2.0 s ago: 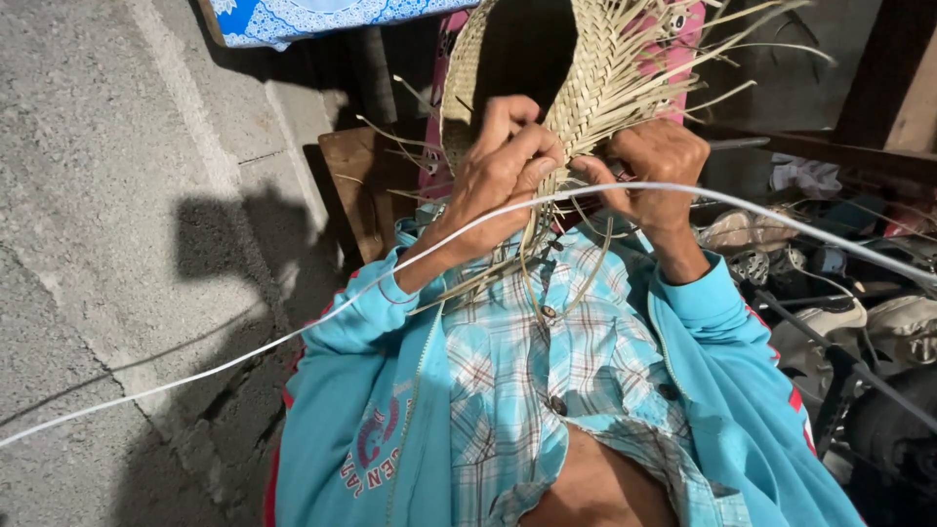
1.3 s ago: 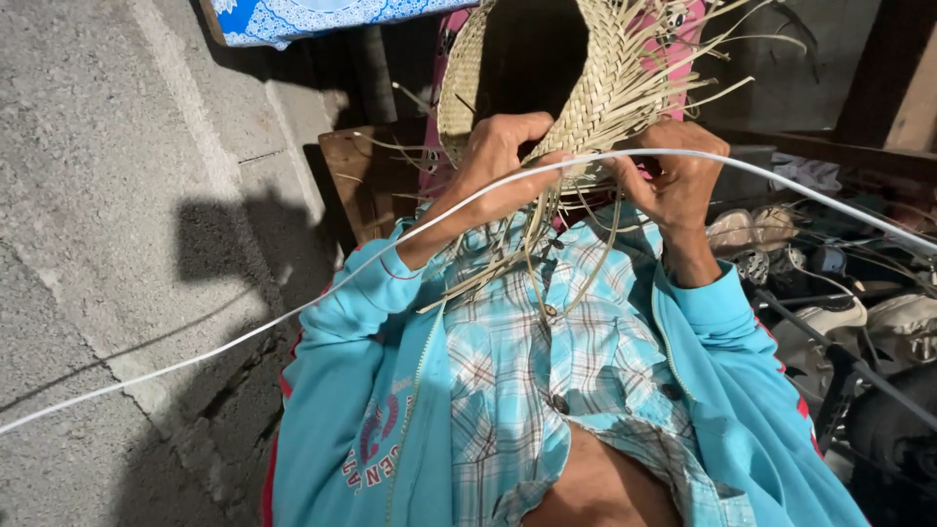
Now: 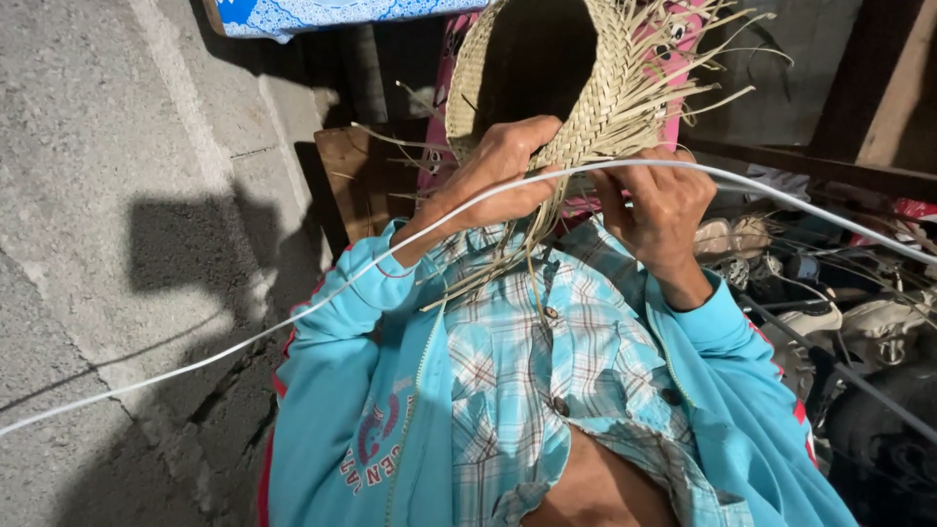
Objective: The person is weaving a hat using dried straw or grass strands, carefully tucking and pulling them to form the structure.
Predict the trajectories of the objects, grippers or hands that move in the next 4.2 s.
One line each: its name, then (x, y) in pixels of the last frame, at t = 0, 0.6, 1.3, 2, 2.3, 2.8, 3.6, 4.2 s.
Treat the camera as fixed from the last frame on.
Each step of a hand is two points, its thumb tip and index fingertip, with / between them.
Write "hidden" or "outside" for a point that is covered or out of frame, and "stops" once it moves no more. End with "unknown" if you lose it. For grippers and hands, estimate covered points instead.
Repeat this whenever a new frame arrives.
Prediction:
partly woven straw hat: (553, 85) (557, 80) (561, 80) (565, 73) (566, 77) (508, 87) (570, 70) (568, 62)
left hand: (560, 169)/(549, 166) (559, 181)/(557, 165) (561, 173)/(561, 148) (580, 123)/(550, 145) (582, 123)/(552, 145) (540, 145)/(524, 159) (594, 107)/(569, 131) (593, 110)/(581, 124)
right hand: (594, 169)/(607, 177) (583, 165)/(593, 173) (590, 157)/(593, 154) (621, 145)/(616, 142) (626, 151)/(615, 150) (542, 179)/(540, 158) (628, 134)/(638, 124) (618, 142)/(615, 144)

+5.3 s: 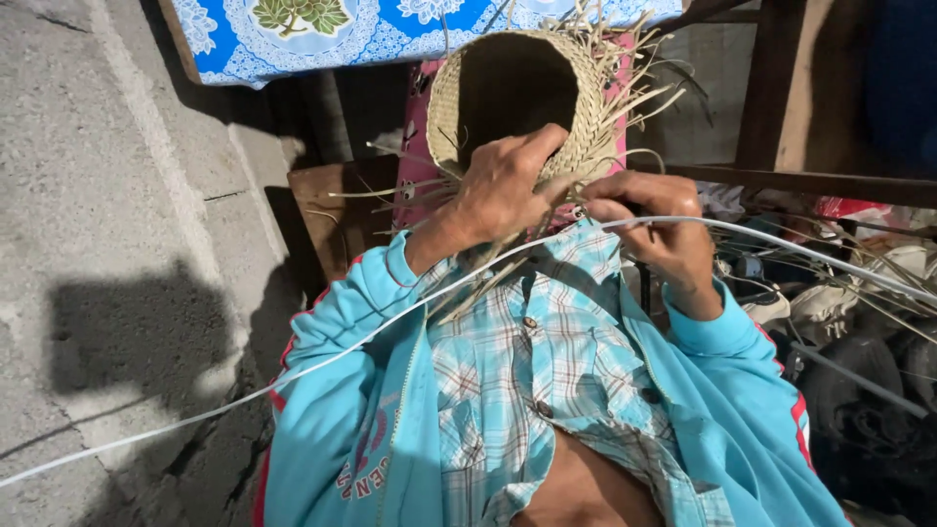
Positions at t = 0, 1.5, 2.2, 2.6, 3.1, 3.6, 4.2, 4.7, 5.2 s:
partly woven straw hat: (527, 111) (524, 94) (528, 80) (530, 75) (531, 80) (532, 83) (518, 87) (513, 69) (533, 79)
left hand: (567, 187)/(566, 152) (556, 131)/(535, 137) (564, 110)/(541, 122) (571, 101)/(537, 115) (574, 108)/(539, 120) (576, 110)/(549, 121) (568, 119)/(566, 111) (538, 97)/(533, 95) (530, 109)/(532, 74)
right hand: (594, 203)/(585, 197) (604, 113)/(617, 119) (618, 80)/(625, 87) (620, 61)/(624, 77) (612, 55)/(622, 86) (631, 68)/(633, 83) (603, 59)/(602, 76) (568, 90)/(584, 78) (567, 109)/(593, 90)

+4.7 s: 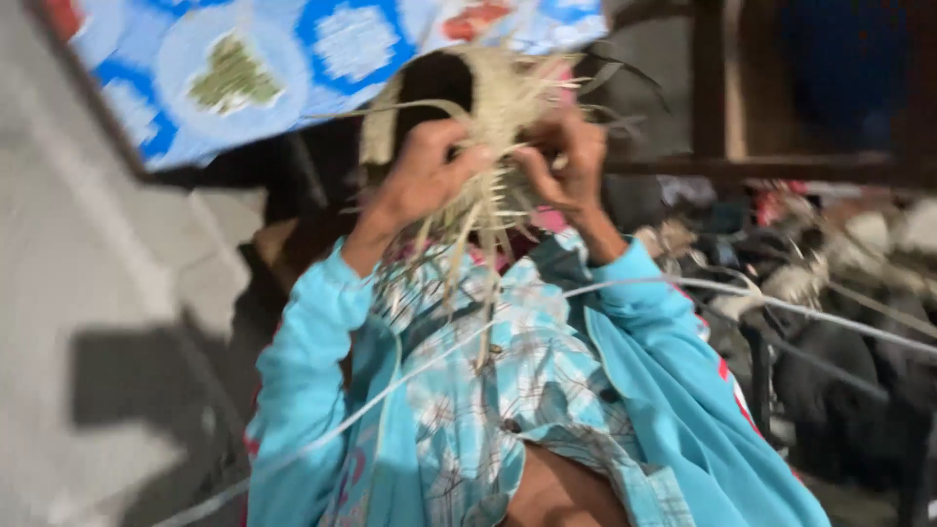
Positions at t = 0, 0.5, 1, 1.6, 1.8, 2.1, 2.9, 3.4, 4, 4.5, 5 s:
partly woven straw hat: (466, 126) (482, 136) (472, 133) (474, 127) (476, 130) stops
left hand: (490, 149)/(487, 147) (482, 163)/(480, 133) (441, 102)/(447, 106) (494, 184)/(504, 188) (498, 171)/(496, 175) (493, 168)/(492, 171) (501, 173)/(497, 172) (521, 176)/(513, 170) (510, 178)/(506, 158) (519, 179)/(507, 167) (506, 172)/(480, 169)
right hand: (515, 145)/(530, 133) (516, 162)/(539, 144) (511, 162)/(533, 153) (514, 157)/(525, 151) (513, 162)/(524, 156) (511, 159)/(523, 155) (513, 164)/(522, 164) (518, 169)/(538, 168) (568, 143)/(596, 160) (608, 131)/(631, 162) (649, 137)/(650, 162)

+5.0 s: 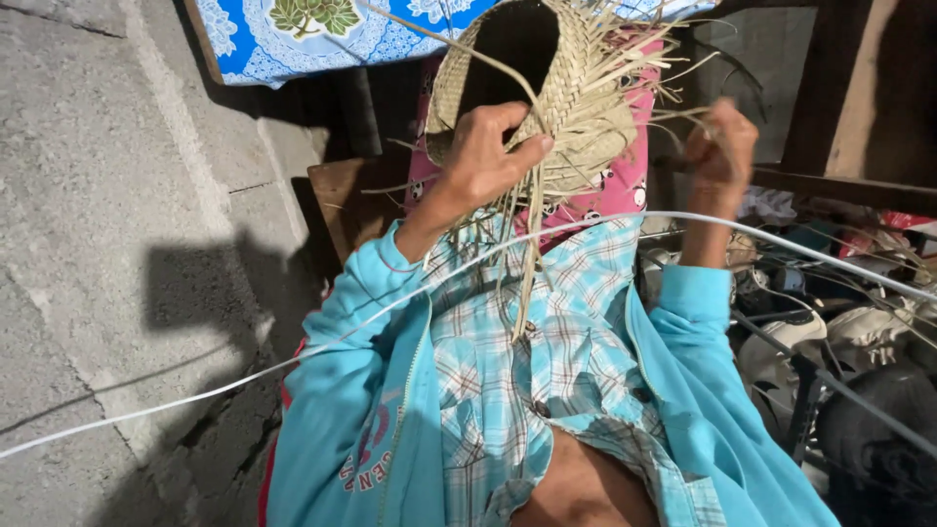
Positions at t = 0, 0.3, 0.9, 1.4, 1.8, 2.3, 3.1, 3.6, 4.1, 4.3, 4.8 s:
left hand: (550, 137)/(522, 133) (556, 137)/(533, 148) (540, 133)/(532, 142) (553, 140)/(545, 136) (543, 71)/(547, 60) (491, 59)/(490, 48) (491, 139)/(495, 137) (449, 136)/(452, 126) (521, 142)/(520, 145) (525, 140)/(525, 143) (537, 138)/(530, 141)
right hand: (722, 107)/(719, 135) (891, 118)/(849, 139) (619, 134)/(594, 130) (593, 133)/(586, 139) (579, 130)/(577, 139) (589, 127)/(575, 139) (575, 127)/(574, 133) (578, 122)/(575, 134) (562, 127)/(569, 124) (565, 126)/(572, 126) (570, 128)/(576, 132)

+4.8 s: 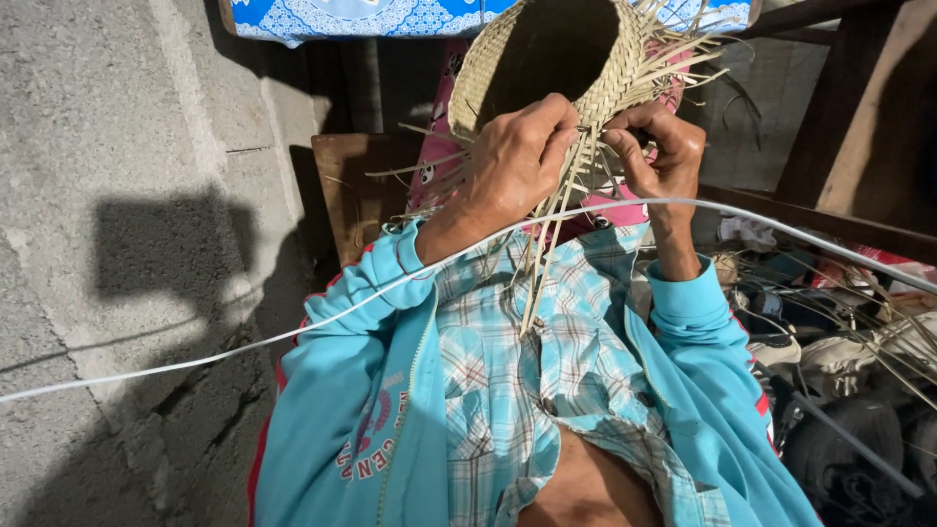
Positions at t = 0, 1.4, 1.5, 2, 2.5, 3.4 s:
left hand: (574, 131)/(567, 133) (567, 137)/(568, 134) (569, 138)/(570, 136) (599, 138)/(602, 126) (602, 175)/(615, 140) (608, 154)/(582, 117)
right hand: (605, 125)/(609, 131) (603, 131)/(609, 133) (602, 131)/(609, 133) (608, 127)/(620, 131) (643, 124)/(670, 143) (691, 119)/(711, 162)

